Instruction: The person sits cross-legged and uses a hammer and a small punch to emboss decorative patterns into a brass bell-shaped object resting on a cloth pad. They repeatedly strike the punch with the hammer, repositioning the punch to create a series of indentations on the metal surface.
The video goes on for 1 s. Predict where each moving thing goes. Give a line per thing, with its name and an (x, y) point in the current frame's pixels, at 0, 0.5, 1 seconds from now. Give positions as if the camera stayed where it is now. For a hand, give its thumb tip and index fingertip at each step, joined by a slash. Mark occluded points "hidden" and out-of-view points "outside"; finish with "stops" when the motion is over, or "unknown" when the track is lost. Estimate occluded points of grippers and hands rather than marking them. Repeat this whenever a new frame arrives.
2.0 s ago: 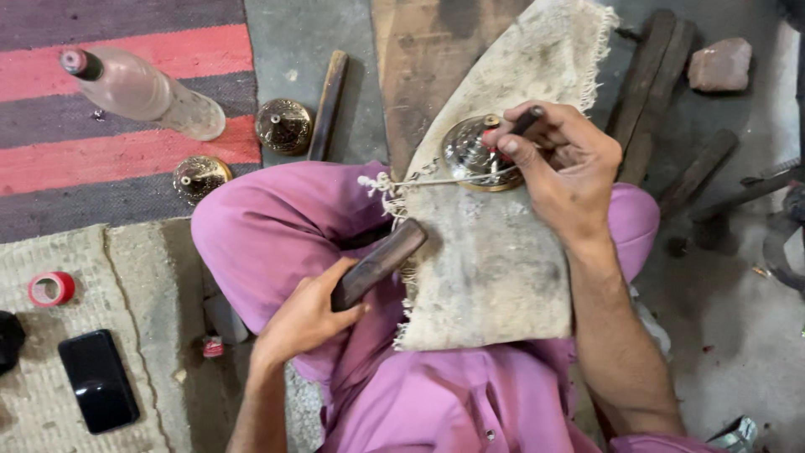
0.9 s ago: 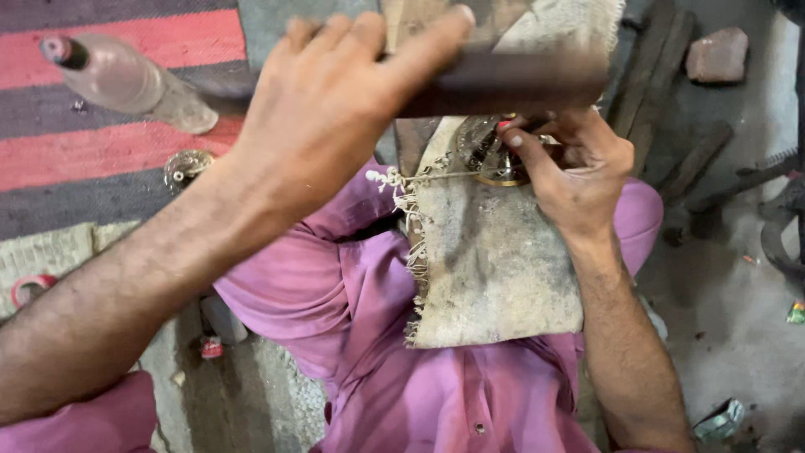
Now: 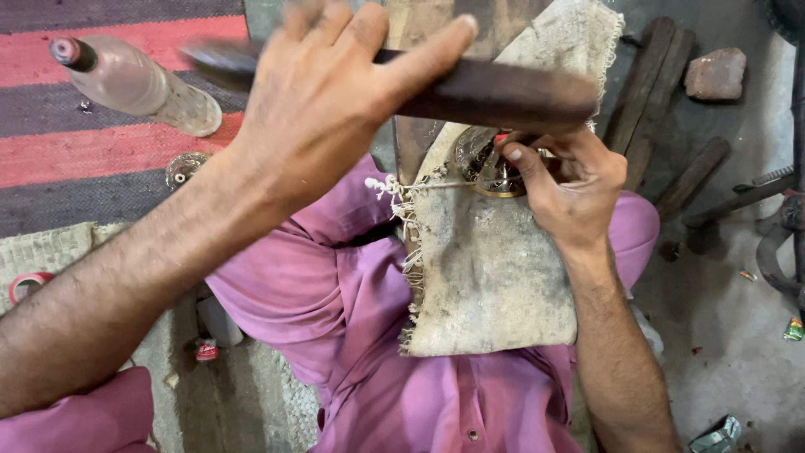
dark wooden mallet stick: (396, 83) (407, 77) (462, 58)
small metal punch: (516, 141) (524, 142) (537, 136)
left hand: (390, 79)/(452, 27) (393, 64)/(463, 16) (413, 84)/outside
right hand: (510, 146)/(524, 121) (516, 149)/(529, 126) (524, 142)/(540, 116)

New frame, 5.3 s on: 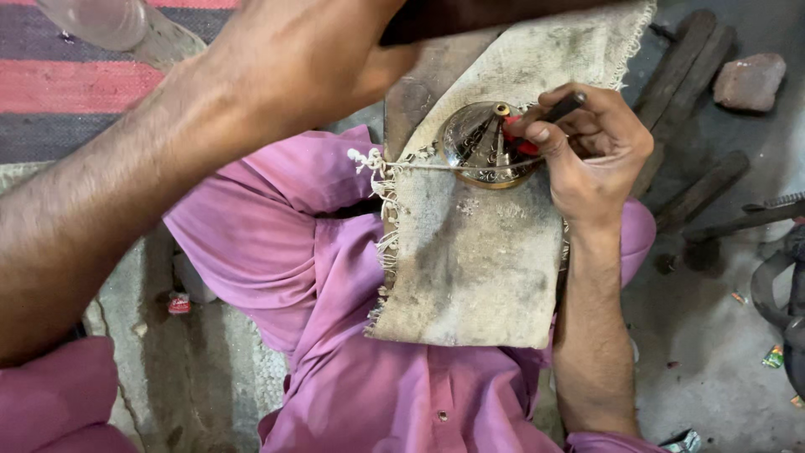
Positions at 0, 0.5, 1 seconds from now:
dark wooden mallet stick: (434, 13) (498, 5) (479, 4)
small metal punch: (543, 122) (553, 117) (563, 108)
left hand: (407, 53)/(404, 8) (415, 27)/outside outside
right hand: (532, 117)/(550, 100) (546, 119)/(565, 98) (548, 118)/(564, 89)

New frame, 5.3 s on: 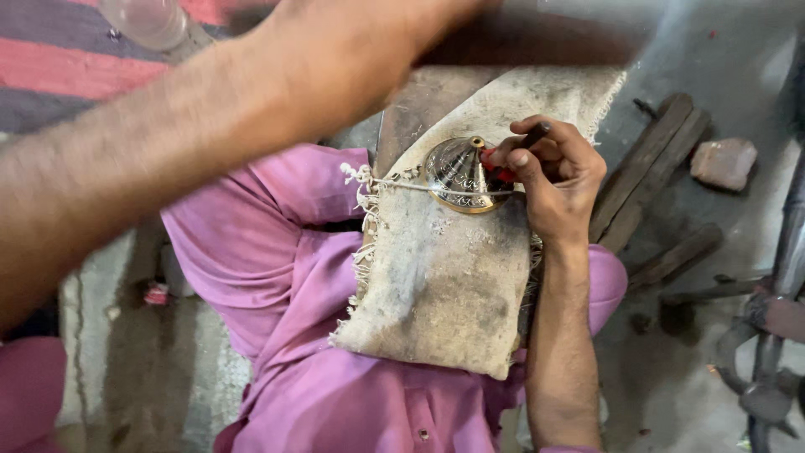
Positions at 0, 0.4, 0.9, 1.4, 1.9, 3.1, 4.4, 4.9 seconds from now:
dark wooden mallet stick: (459, 35) (466, 42) (468, 48) (368, 181) (312, 255) (291, 302) (254, 106) (213, 110)
small metal punch: (519, 147) (522, 147) (516, 150) (512, 150) (557, 149) (521, 194) (429, 168) (431, 174)
left hand: (416, 46)/(463, 6) (408, 60)/(474, 3) (416, 74)/outside unknown
right hand: (513, 149)/(520, 127) (514, 153)/(517, 130) (509, 154)/(514, 134) (511, 153)/(512, 135) (572, 146)/(575, 127) (518, 194)/(532, 168) (419, 171)/(435, 149) (423, 172)/(440, 146)

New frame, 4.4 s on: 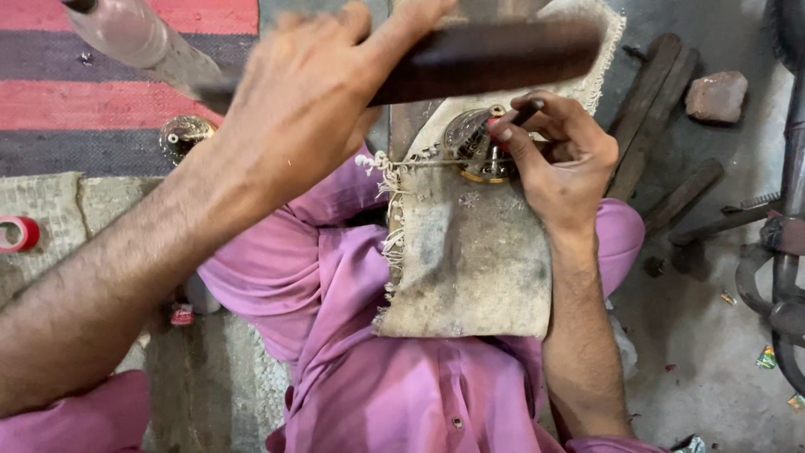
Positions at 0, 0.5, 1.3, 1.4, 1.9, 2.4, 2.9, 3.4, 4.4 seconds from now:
dark wooden mallet stick: (409, 70) (382, 77) (405, 52) (441, 47) (465, 36) (487, 16) (464, 34) (487, 31) (515, 18)
small metal punch: (514, 122) (517, 127) (526, 125) (530, 121) (542, 116) (538, 114) (548, 110) stops
left hand: (360, 70)/(433, 7) (381, 70)/(444, 20) (397, 47)/(458, 17) (398, 46)/(462, 14) (405, 67)/outside (418, 17)/outside (410, 68)/outside (444, 33)/outside (447, 55)/outside
right hand: (504, 127)/(519, 101) (508, 126)/(525, 98) (516, 125)/(528, 100) (517, 126)/(528, 101) (529, 122)/(544, 94) (526, 120)/(539, 99) (536, 115)/(548, 89) (537, 114)/(548, 91) (539, 119)/(551, 96)

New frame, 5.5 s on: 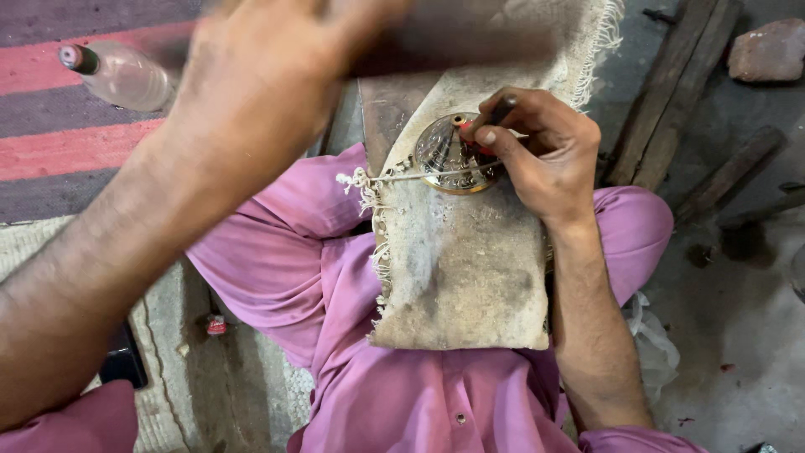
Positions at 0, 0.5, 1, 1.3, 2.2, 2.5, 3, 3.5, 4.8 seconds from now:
dark wooden mallet stick: (377, 38) (382, 46) (420, 18) (435, 11) (444, 3) (421, 8) outside outside (337, 329)
small metal punch: (492, 121) (512, 104) (513, 103) (514, 104) (516, 104) (517, 102) (522, 93) (519, 98) (593, 101)
left hand: (328, 45)/outside (356, 91)/outside (355, 42)/outside (367, 38)/outside (387, 35)/outside (380, 27)/outside (385, 35)/outside (395, 26)/outside (474, 229)/(487, 146)
right hand: (485, 124)/(489, 105) (503, 112)/(510, 86) (503, 107)/(510, 82) (504, 109)/(511, 84) (507, 110)/(512, 87) (509, 111)/(512, 88) (514, 102)/(516, 75) (514, 105)/(515, 90) (606, 91)/(619, 72)

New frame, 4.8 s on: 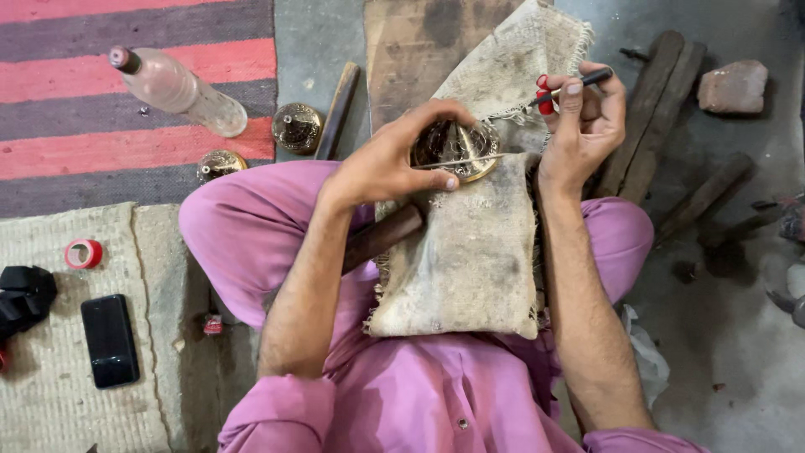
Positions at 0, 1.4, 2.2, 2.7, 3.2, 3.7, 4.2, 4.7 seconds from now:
dark wooden mallet stick: (350, 255) (350, 255) (258, 237) (239, 176) (237, 78) (241, 66) (230, 62) (221, 32)
small metal punch: (563, 89) (539, 89) (403, 125) (376, 125) (382, 122) (384, 123) (387, 124) (394, 118)
engraved brass bell-shaped piece: (455, 148) (438, 158) stops
left hand: (461, 192)/(472, 116) (216, 151)/(156, 93) (264, 242)/(254, 200) (269, 206)/(255, 166) (236, 95)/(256, 26) (229, 75)/(257, 19) (230, 64)/(266, 13) (232, 46)/outside
right hand: (574, 80)/(584, 66) (546, 82)/(554, 71) (396, 129)/(401, 106) (367, 128)/(377, 106) (375, 125)/(381, 110) (377, 124)/(383, 103) (380, 122)/(389, 109) (386, 122)/(395, 102)

